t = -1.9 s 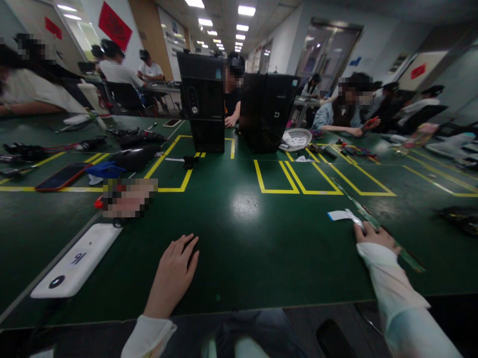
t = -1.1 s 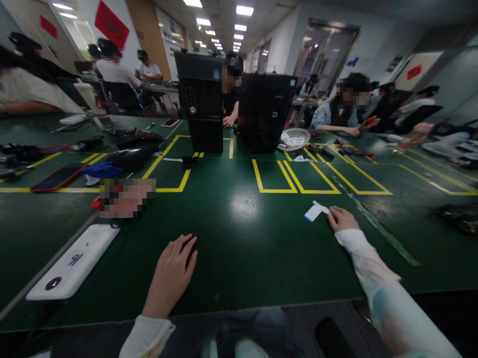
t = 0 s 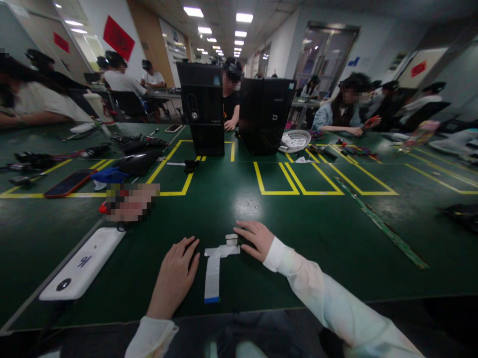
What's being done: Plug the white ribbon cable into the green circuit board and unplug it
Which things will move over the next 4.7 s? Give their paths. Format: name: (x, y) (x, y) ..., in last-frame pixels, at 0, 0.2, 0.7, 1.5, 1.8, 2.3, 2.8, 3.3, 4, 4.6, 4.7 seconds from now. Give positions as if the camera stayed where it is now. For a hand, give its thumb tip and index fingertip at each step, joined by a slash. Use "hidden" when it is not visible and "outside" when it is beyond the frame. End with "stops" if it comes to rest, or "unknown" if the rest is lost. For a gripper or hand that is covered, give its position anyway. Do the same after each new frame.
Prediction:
long green circuit board: (368, 211) (368, 211) (367, 211) (347, 220) (346, 221) (313, 215) (252, 219) (221, 221) (216, 223) (216, 227) (218, 227)
left hand: (198, 254)/(199, 240) (198, 255)/(199, 240) (199, 255)/(199, 241) (198, 255)/(199, 241) (199, 255)/(198, 240) (199, 255)/(198, 240) (199, 254)/(199, 240) (199, 254)/(199, 240) (199, 255)/(199, 240) (238, 260)/(242, 245) (243, 260)/(245, 243)
right hand: (241, 246)/(234, 230) (278, 211)/(282, 199) (363, 216)/(372, 219) (382, 248)/(399, 247) (385, 249)/(396, 249) (355, 236)/(354, 225) (294, 223)/(292, 213) (265, 237)/(265, 220) (261, 242)/(255, 228) (256, 243)/(250, 228) (256, 243)/(250, 228)

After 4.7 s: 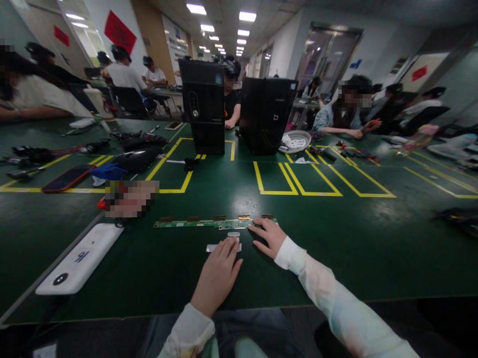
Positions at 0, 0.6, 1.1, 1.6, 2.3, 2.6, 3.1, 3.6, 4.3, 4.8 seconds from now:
white ribbon cable: (218, 256) (226, 253) (226, 253) (226, 252) (227, 252) (226, 252) (227, 251) (227, 252) (244, 253) (308, 246)
long green circuit board: (217, 223) (217, 223) (216, 223) (217, 222) (217, 223) (217, 224) (217, 224) (217, 223) (232, 224) (309, 221)
left hand: (241, 258)/(243, 242) (250, 257)/(247, 238) (247, 253)/(247, 238) (245, 252)/(248, 237) (247, 250)/(249, 237) (245, 249)/(250, 237) (238, 251)/(244, 235) (203, 255)/(207, 240) stops
right hand: (254, 242)/(248, 227) (255, 241)/(249, 227) (255, 242)/(249, 228) (256, 243)/(249, 227) (255, 243)/(249, 227) (255, 243)/(249, 227) (255, 242)/(249, 227) (250, 245)/(241, 236) (263, 256)/(255, 238) (329, 256)/(321, 240)

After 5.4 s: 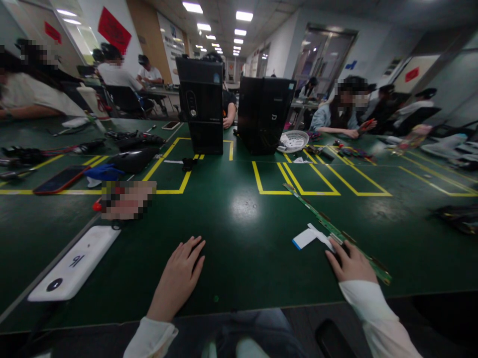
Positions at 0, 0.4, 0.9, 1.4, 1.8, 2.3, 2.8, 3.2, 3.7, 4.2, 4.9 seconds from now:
white ribbon cable: (309, 235) (313, 228) (331, 214) (336, 208) (337, 211) (295, 213) (237, 250) (224, 254) stops
long green circuit board: (329, 225) (337, 225) (354, 212) stops
right hand: (329, 251)/(332, 239) (326, 247)/(338, 237) (344, 228)/(353, 225) (350, 221)/(356, 219) (351, 220)/(357, 220) (312, 221)/(308, 212) (241, 238)/(234, 229) (237, 251)/(229, 238) (238, 262)/(232, 245) (319, 228)/(329, 220) (365, 234)/(379, 238)

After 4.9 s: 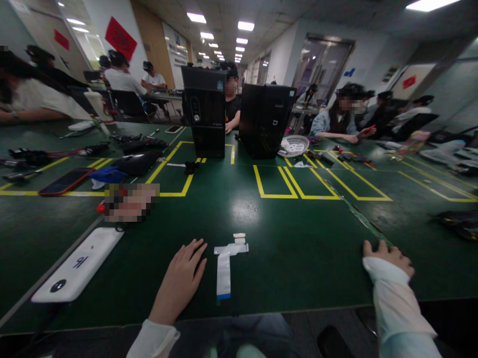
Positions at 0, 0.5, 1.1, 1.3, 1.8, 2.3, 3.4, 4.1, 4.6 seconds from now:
long green circuit board: (358, 216) (348, 219) (344, 216) (341, 216) (297, 214) (230, 219) (219, 225) stops
left hand: (205, 261)/(208, 244) (205, 260)/(208, 245) (205, 260)/(207, 244) (205, 260)/(208, 244) (206, 260)/(208, 244) (205, 260)/(207, 244) (247, 258)/(246, 243) stops
right hand: (366, 239)/(381, 243) (362, 249)/(379, 246) (367, 243)/(378, 245) (367, 240)/(377, 241) (338, 233)/(339, 222) (277, 229)/(274, 219) (251, 243)/(247, 228) stops

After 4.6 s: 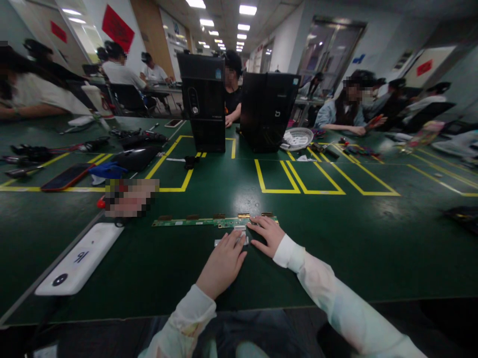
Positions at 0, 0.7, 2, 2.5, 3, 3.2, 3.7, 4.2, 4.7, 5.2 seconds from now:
white ribbon cable: (226, 251) (226, 250) (304, 249) (331, 235) (354, 224) (349, 214) (348, 217) (285, 212) (214, 253) (208, 260)
long green circuit board: (216, 222) (217, 222) (298, 221) (340, 222) (377, 223) (370, 210) stops
left hand: (245, 252)/(248, 237) (241, 247)/(246, 233) (206, 257)/(209, 242) (206, 257)/(209, 242) (206, 257)/(209, 242) (206, 257)/(209, 242) (206, 257)/(209, 242) (206, 256)/(209, 242) (210, 264)/(218, 248) (212, 267)/(221, 253)
right hand: (252, 241)/(247, 225) (252, 240)/(247, 224) (324, 253)/(315, 237) unknown

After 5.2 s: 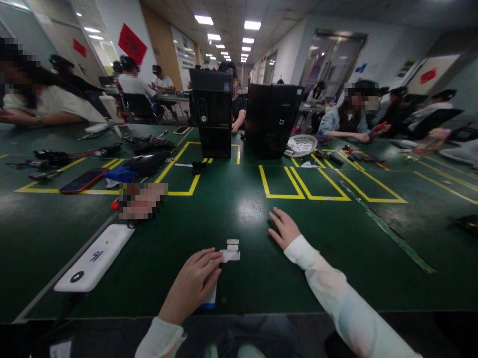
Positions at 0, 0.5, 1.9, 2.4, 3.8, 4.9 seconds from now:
white ribbon cable: (214, 264) (214, 263) (213, 264) (214, 264) (229, 254) (231, 253)
long green circuit board: (374, 217) (375, 217) (258, 220) (232, 222) (226, 225) (225, 223)
left hand: (218, 270)/(227, 256) (217, 267)/(224, 255) (217, 267)/(224, 256) (217, 266)/(225, 255) (260, 260)/(252, 239) (261, 259)/(252, 238)
right hand: (271, 229)/(271, 215) (359, 223)/(374, 225) (281, 243)/(276, 227) (252, 248)/(249, 230) (256, 244)/(252, 229) (257, 246)/(252, 229)

